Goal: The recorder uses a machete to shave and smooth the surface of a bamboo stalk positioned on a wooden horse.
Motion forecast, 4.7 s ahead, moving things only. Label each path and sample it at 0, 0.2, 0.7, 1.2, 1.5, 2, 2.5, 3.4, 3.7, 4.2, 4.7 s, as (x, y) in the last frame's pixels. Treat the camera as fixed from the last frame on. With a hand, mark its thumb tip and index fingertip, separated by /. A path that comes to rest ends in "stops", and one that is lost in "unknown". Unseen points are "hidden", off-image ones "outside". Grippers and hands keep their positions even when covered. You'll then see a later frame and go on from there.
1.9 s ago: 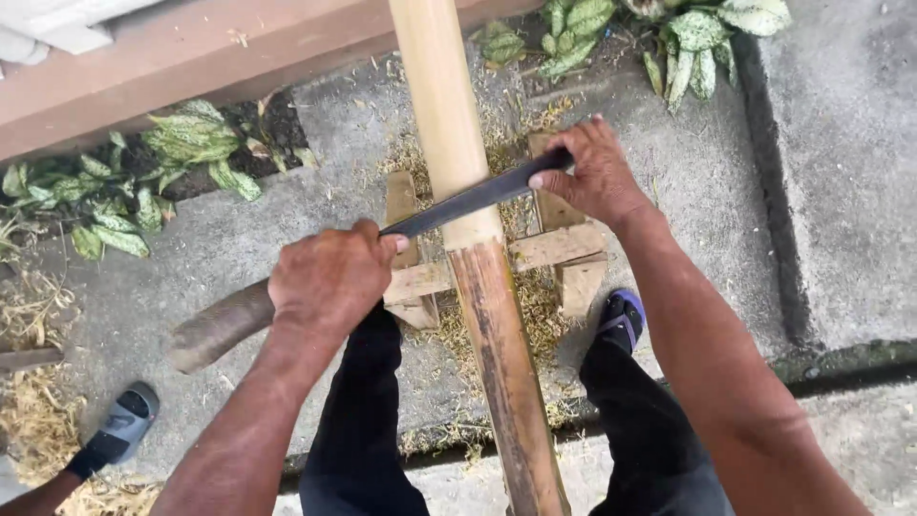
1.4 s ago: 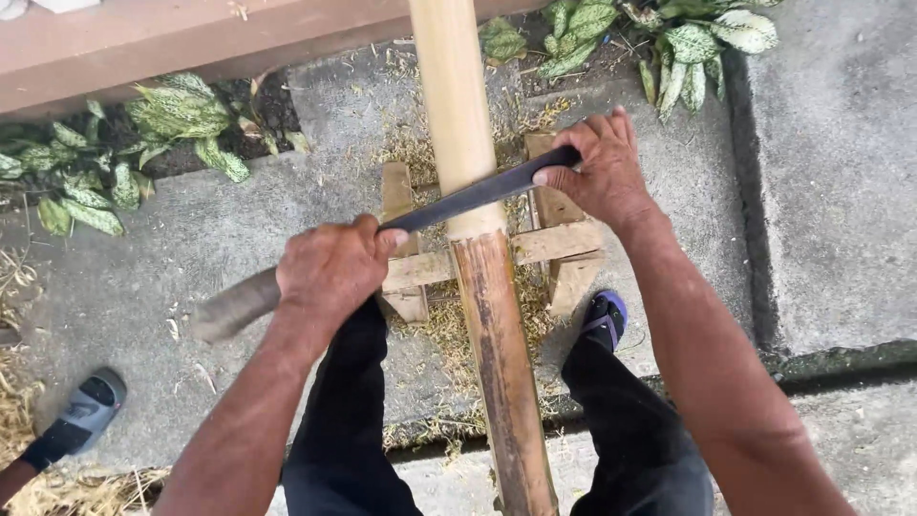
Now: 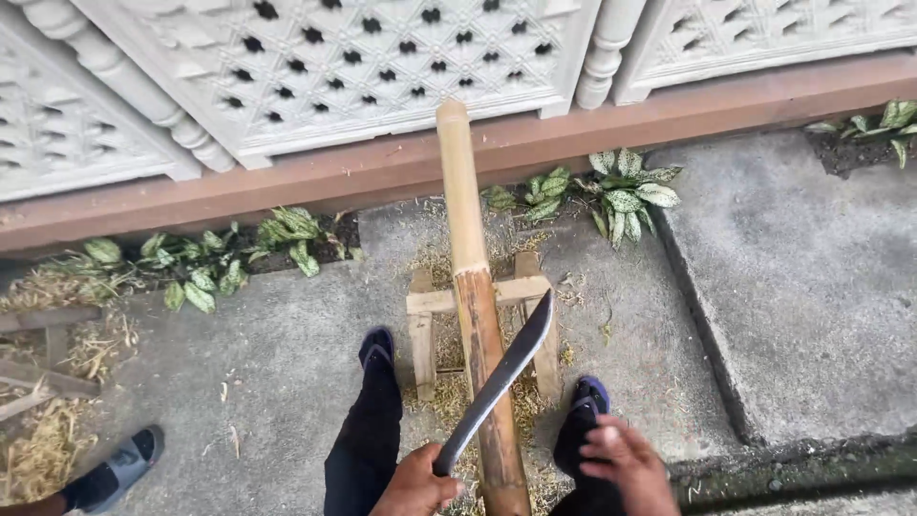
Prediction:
machete with wooden handle: (473, 417) (491, 428) (479, 450) (401, 449) (398, 452) (399, 463) (425, 454) (420, 443) (423, 449) (424, 453) (422, 422)
bamboo stalk: (476, 301) (476, 301) (476, 301) (476, 301) (470, 324) (468, 383) (468, 383) (468, 383) (468, 383) (484, 300) (472, 279)
left hand: (462, 485)/(455, 468) (491, 503)/(486, 481) outside (437, 506)/(425, 486) (436, 488)/(422, 477) (434, 484)/(424, 479) (459, 485)/(447, 477) (458, 478)/(445, 470) (457, 479)/(444, 471) (460, 481)/(447, 476) (452, 443)/(446, 442)
right hand: (604, 432)/(597, 418) (512, 448)/(502, 437) (490, 406)/(489, 408) (594, 360)/(600, 348) (511, 449)/(533, 415) (555, 462)/(555, 439) outside outside outside/(567, 493) (491, 457)/(527, 411) (488, 445)/(531, 407)

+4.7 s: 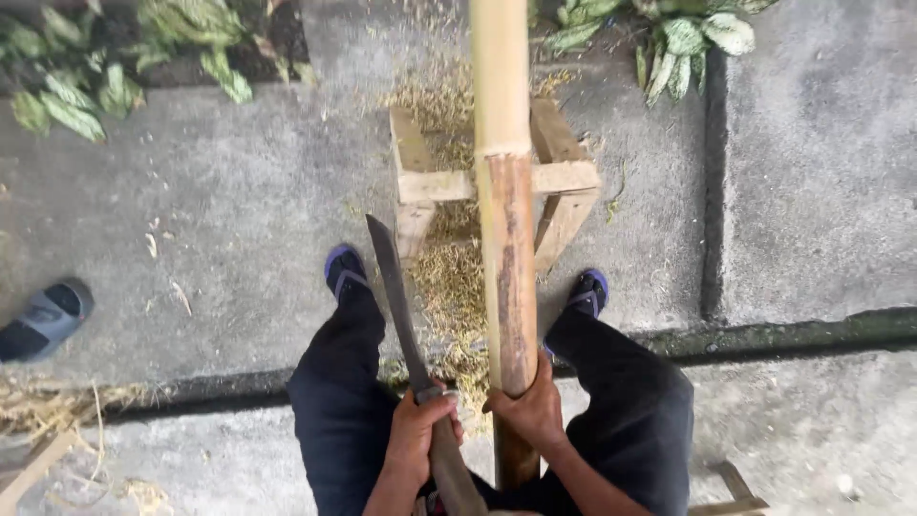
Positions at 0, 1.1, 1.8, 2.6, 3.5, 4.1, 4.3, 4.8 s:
machete with wooden handle: (415, 365) (389, 440) (400, 389) (412, 402) (423, 405) (383, 123) (414, 116) (446, 280)
bamboo stalk: (507, 201) (509, 256) stops
left hand: (454, 399)/(443, 388) (404, 446)/(427, 446) (418, 399)/(423, 391) (429, 418)/(431, 406) (457, 426)/(443, 408) (431, 183)/(404, 152) (456, 198)/(425, 173) (430, 303)/(418, 312)
right hand: (491, 393)/(540, 348) (554, 397)/(576, 361) (715, 428)/(699, 407) (685, 411)/(667, 404) (676, 407)/(669, 400) (685, 424)/(674, 417) (674, 419)/(665, 405) (561, 235)/(561, 182)

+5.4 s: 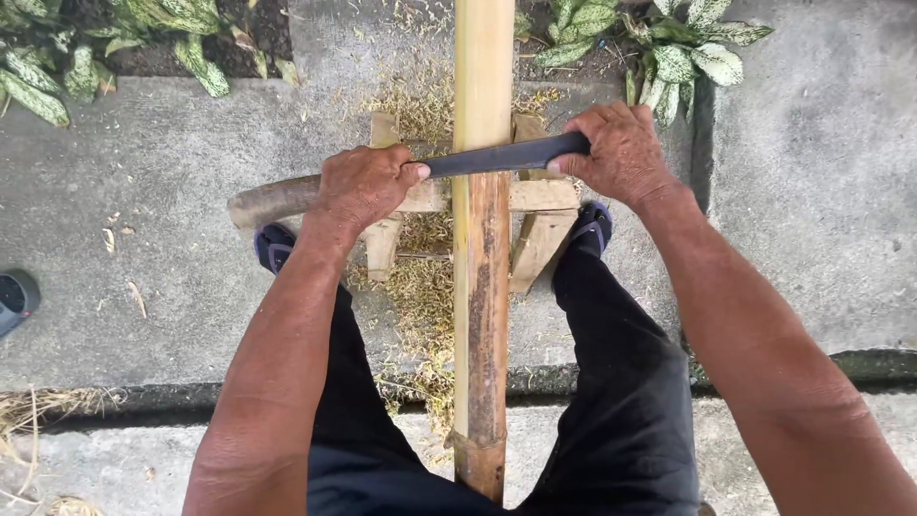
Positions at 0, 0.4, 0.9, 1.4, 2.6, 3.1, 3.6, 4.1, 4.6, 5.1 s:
machete with wooden handle: (437, 168) (428, 169) (414, 174) (412, 172) (418, 414) (405, 256) (390, 177) (404, 290) (402, 424) (406, 234)
left hand: (426, 167)/(407, 176) (413, 168)/(390, 181) (402, 183)/(373, 201) (408, 183)/(367, 196) (412, 424)/(378, 419) (399, 267)/(368, 272) (387, 186)/(351, 199) (398, 298)/(361, 310) (397, 429)/(362, 433) (398, 241)/(369, 253)
right hand: (553, 168)/(567, 143) (555, 172)/(568, 150) (545, 176)/(573, 155) (537, 174)/(567, 150) (530, 416)/(559, 389) (518, 252)/(547, 223) (511, 172)/(543, 137) (511, 285)/(546, 264) (510, 424)/(535, 401) (519, 219)/(551, 200)

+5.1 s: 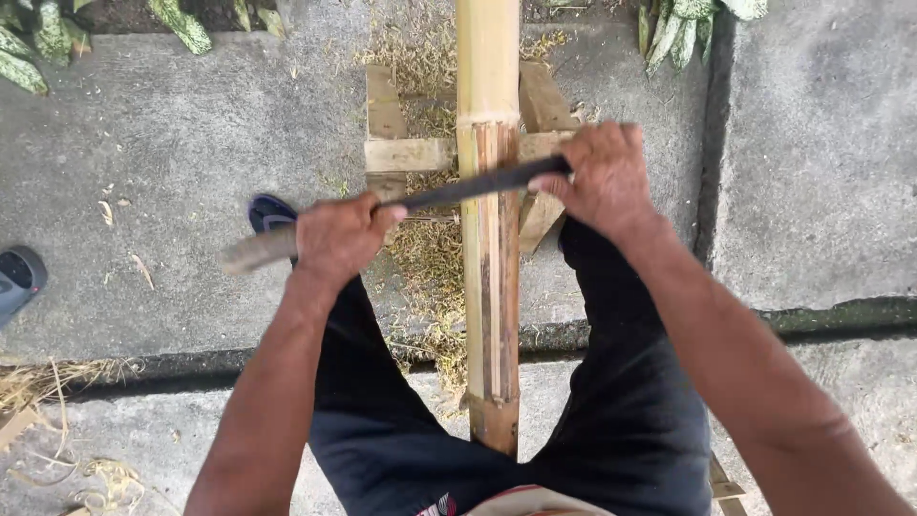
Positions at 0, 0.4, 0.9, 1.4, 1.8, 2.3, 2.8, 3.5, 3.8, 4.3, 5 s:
machete with wooden handle: (413, 202) (404, 122) (417, 257) (418, 318) (412, 252) (419, 315) (414, 336) (390, 130) (390, 144) (388, 285) (399, 141)
left hand: (404, 209)/(375, 222) (403, 141)/(367, 152) (407, 264)/(373, 274) (416, 316)/(382, 327) (412, 267)/(378, 274) (417, 330)/(385, 335) (406, 353)/(380, 354) (390, 144)/(364, 155) (391, 151)/(368, 155) (388, 291)/(359, 301) (392, 151)/(369, 166)
right hand: (531, 184)/(564, 161) (533, 117)/(571, 90) (530, 245)/(560, 222) (534, 298)/(564, 273) (524, 252)/(559, 224) (526, 323)/(553, 300) (518, 350)/(543, 324) (508, 112)/(549, 92) (510, 126)/(546, 89) (494, 276)/(529, 255) (518, 127)/(557, 109)

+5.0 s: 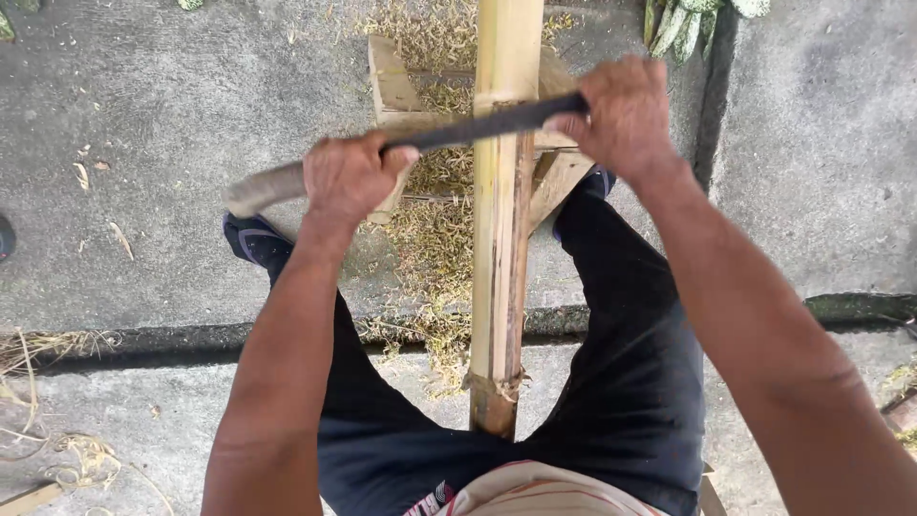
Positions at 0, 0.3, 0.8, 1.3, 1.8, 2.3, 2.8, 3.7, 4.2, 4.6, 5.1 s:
machete with wooden handle: (421, 140) (423, 162) (419, 234) (422, 284) (423, 150) (426, 218) (429, 296) (422, 316) (416, 321) (370, 377) (357, 378)
bamboo stalk: (503, 151) (503, 151) (503, 151) (503, 151) (503, 151) (503, 151) (503, 151) (503, 151) (503, 151) (542, 128) (543, 138)
left hand: (416, 152)/(388, 165) (417, 179)/(380, 195) (412, 241)/(375, 253) (414, 287)/(378, 299) (422, 166)/(383, 181) (424, 224)/(385, 240) (431, 313)/(400, 312) (424, 328)/(394, 324) (411, 347)/(387, 343) (394, 393)/(389, 415) (381, 390)/(379, 405)
right hand: (545, 132)/(584, 115) (545, 157)/(585, 134) (536, 231)/(567, 210) (534, 278)/(567, 256) (553, 145)/(584, 127) (550, 199)/(586, 175) (546, 311)/(572, 289) (533, 325)/(559, 299) (546, 300)/(562, 260) (531, 350)/(524, 333) (547, 320)/(547, 317)

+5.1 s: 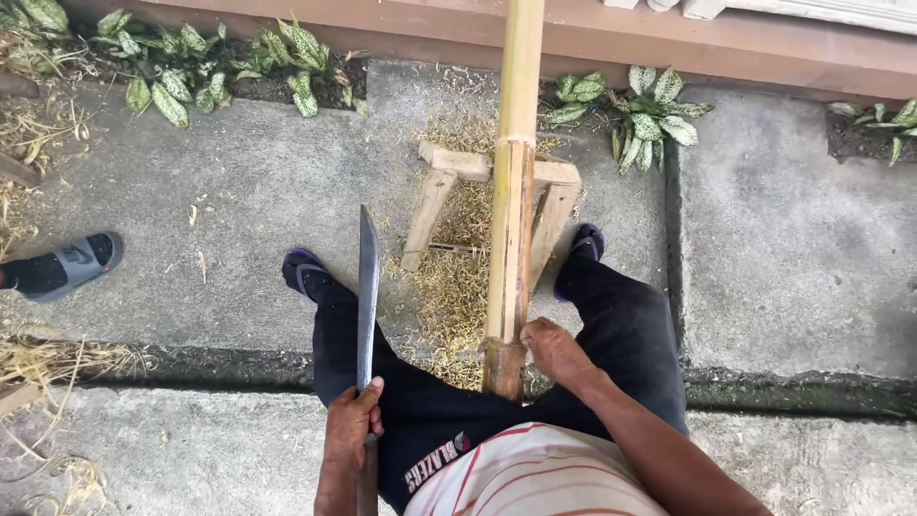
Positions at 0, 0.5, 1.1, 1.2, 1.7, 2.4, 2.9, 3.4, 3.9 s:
machete with wooden handle: (364, 365) (363, 373) (353, 358) (350, 350) (368, 348) (460, 327) (459, 327) (455, 274) (454, 210)
left hand: (382, 378)/(378, 397) (379, 389)/(376, 413) (367, 376)/(363, 404) (363, 374)/(361, 402) (380, 369)/(378, 389) (450, 336)/(440, 336) (447, 346)/(438, 316) (409, 279)/(402, 277) (416, 220)/(397, 210)
right hand: (529, 341)/(528, 339) (487, 315)/(528, 281) (490, 137)/(526, 114) (494, 119)/(530, 100) (546, 216)/(557, 196) (557, 298)/(564, 297) (568, 309)/(570, 306) (555, 267)/(553, 244) (538, 213)/(549, 191)

